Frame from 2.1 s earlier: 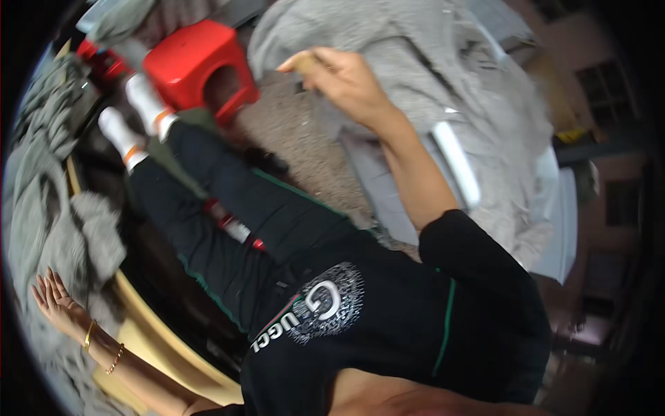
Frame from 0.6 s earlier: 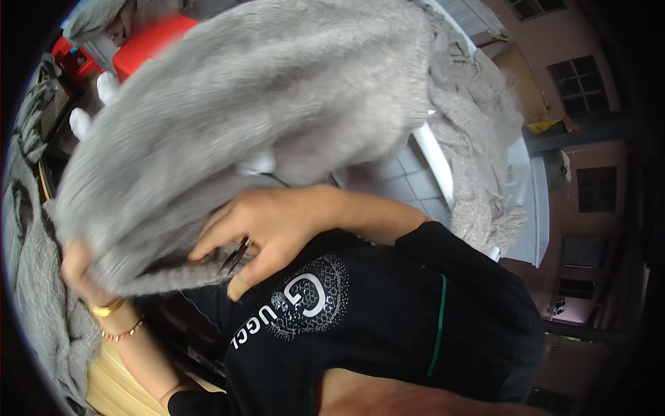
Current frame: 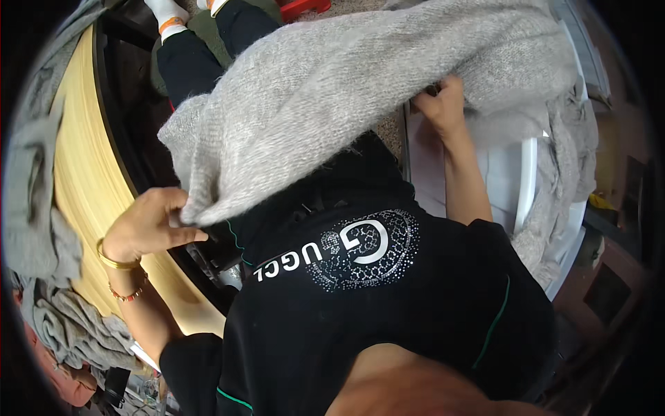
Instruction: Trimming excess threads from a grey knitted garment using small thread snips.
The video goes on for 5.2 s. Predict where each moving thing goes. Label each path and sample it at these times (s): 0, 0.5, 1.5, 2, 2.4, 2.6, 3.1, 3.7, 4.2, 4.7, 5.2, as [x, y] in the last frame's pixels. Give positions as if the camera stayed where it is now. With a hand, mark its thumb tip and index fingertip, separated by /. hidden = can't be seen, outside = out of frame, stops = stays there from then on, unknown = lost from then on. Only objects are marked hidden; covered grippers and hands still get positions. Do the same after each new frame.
small black thread snips: [431, 90] [429, 113] [395, 102] [381, 112] [376, 84] [357, 71] [354, 59] [419, 72] [425, 77] [379, 89] [268, 127]
grey knitted cardigan: [327, 94] [404, 64] [257, 134] [246, 117] [286, 106] [276, 106] [240, 124] [238, 125] [255, 121] [232, 140] [223, 159]
left hand: [198, 233]/[192, 212] [417, 44]/[405, 19] [147, 231]/[148, 211] [305, 124]/[309, 102] [227, 116]/[230, 97] [184, 131]/[182, 113] [141, 156]/[132, 144] [142, 157]/[129, 155] [138, 160]/[128, 161] [192, 151]/[184, 146] [200, 153]/[193, 149]
right hand: [404, 90]/[401, 75] [405, 116]/[415, 105] [372, 102]/[366, 93] [357, 114]/[349, 107] [355, 85]/[351, 67] [336, 74]/[338, 40] [332, 63]/[325, 49] [397, 62]/[392, 47] [410, 65]/[405, 52] [362, 86]/[354, 68] [242, 157]/[231, 136]

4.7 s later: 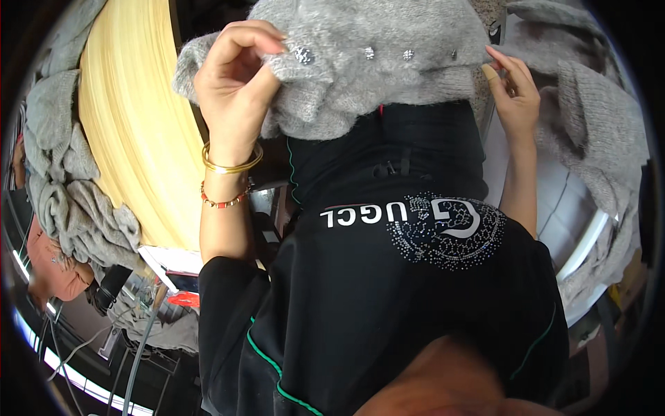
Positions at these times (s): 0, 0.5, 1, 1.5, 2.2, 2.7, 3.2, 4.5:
small black thread snips: [506, 81] [409, 67] [423, 43] [408, 22] [387, 16] [371, 55] [372, 56] [506, 47]
grey knitted cardigan: [353, 62] [331, 79] [326, 90] [324, 83] [317, 87] [310, 91] [311, 94] [367, 65]
left hand: [283, 57]/[276, 48] [295, 63]/[290, 55] [302, 66]/[321, 41] [346, 71]/[351, 48] [329, 56]/[327, 45] [321, 43]/[316, 41] [324, 43]/[317, 41] [317, 96]/[312, 32]
right hand: [489, 69]/[489, 47] [358, 87]/[354, 57] [369, 63]/[371, 54] [370, 48]/[361, 49] [385, 33]/[370, 10] [374, 71]/[361, 47] [372, 72]/[364, 47] [514, 59]/[510, 44]

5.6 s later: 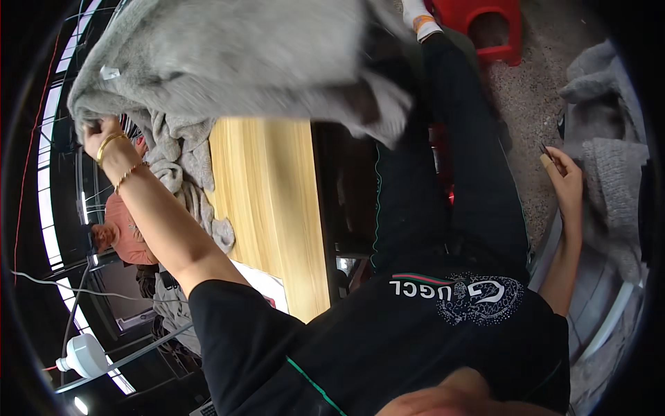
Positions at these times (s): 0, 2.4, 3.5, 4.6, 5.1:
small black thread snips: [552, 158] [592, 230] [450, 209] [493, 249] [519, 250]
grey knitted cardigan: [239, 57] hidden [267, 61] stops
grey knitted cardigan: hidden [534, 139] [447, 143] [557, 198] [558, 176]
left hand: [89, 116]/[90, 105] [217, 127]/[203, 121] [302, 89]/[322, 81] unknown
right hand: [549, 162]/[550, 152] [578, 215]/[584, 205] [437, 229]/[441, 218] [484, 265]/[488, 246] [507, 265]/[512, 245]

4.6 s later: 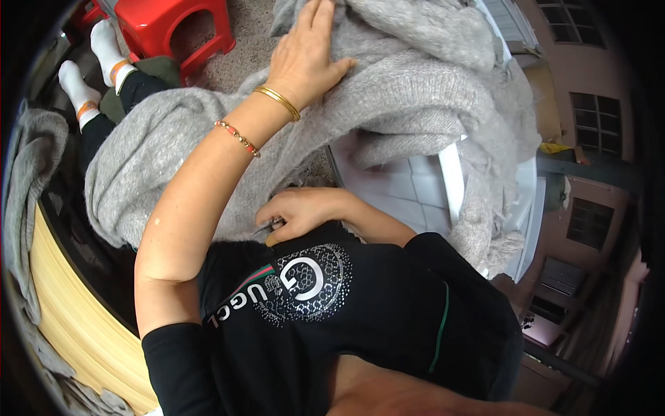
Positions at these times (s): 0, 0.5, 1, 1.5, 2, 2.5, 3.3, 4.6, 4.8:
small black thread snips: [269, 226] [287, 208] [244, 177] [208, 152] [264, 29] hidden hidden hidden hidden
grey knitted cardigan: [281, 140] [264, 125] [191, 190] [147, 242] [173, 210] [161, 217] [160, 208] [143, 209] [151, 198]
left hand: [347, 41]/[337, 5] [269, 37]/[275, 40] unknown
right hand: [274, 244]/[264, 227] [287, 228]/[278, 210] [211, 122]/[206, 102] [202, 167]/[189, 149] [252, 29]/[261, 40] [205, 18]/[210, 27] [168, 119]/[164, 109] [170, 72]/[177, 80] [182, 60]/[189, 69]

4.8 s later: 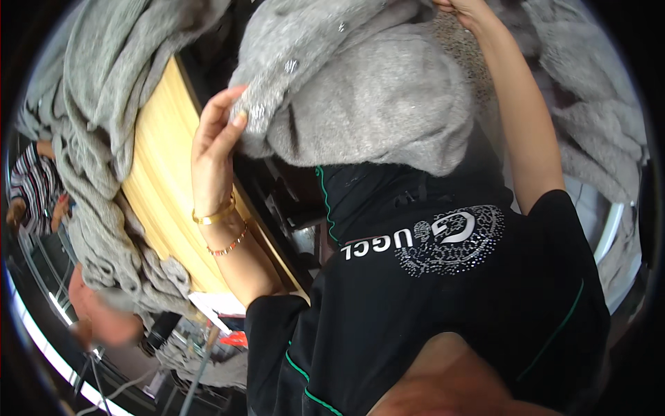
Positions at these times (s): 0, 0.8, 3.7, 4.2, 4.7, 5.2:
small black thread snips: hidden hidden hidden [617, 171] hidden [565, 98]
grey knitted cardigan: [359, 88] [378, 78] hidden [154, 186] stops
grey knitted cardigan: hidden hidden [381, 46] [435, 102] [396, 105] [295, 100]
left hand: [241, 114]/[246, 88] [223, 89]/[225, 66] [96, 128]/[109, 98] [310, 63]/[314, 40] [554, 137]/[563, 133] [236, 122]/[255, 119]

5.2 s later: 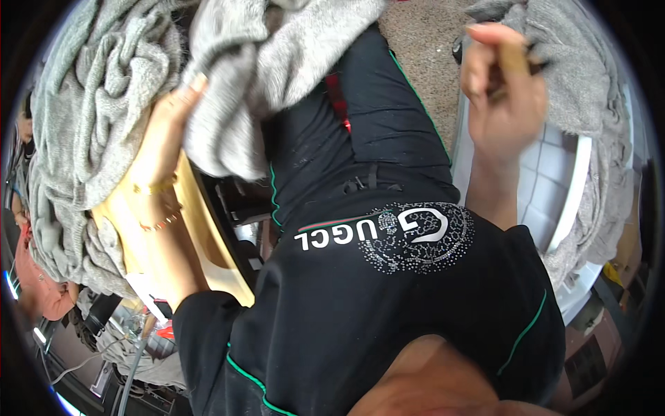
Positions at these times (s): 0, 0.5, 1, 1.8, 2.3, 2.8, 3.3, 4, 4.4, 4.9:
small black thread snips: [516, 69] [428, 41] [415, 53] [392, 72] [414, 80] [461, 76] [397, 48] [495, 62] [471, 46] [470, 51]
grey knitted cardigan: [260, 68] [283, 34] [319, 21] [320, 83] [323, 94] [336, 92] [331, 93] [341, 89] [349, 86] [358, 78]
left hand: [201, 78]/[217, 83] [252, 65]/[220, 33] [426, 63]/[436, 45] [241, 98]/[253, 79] [322, 93]/[324, 64] [326, 96]/[326, 77] [316, 81]/[317, 50] [362, 50]/[369, 8] [331, 46]/[339, 47] [319, 57]/[314, 51]
right hand: [520, 50]/[471, 23] [412, 40]/[392, 38] [515, 39]/[480, 2] [370, 72]/[357, 68] [381, 112]/[369, 83] [434, 84]/[428, 70] [358, 73]/[356, 65] [461, 62]/[444, 34] [456, 33]/[448, 54] [459, 34]/[442, 51]

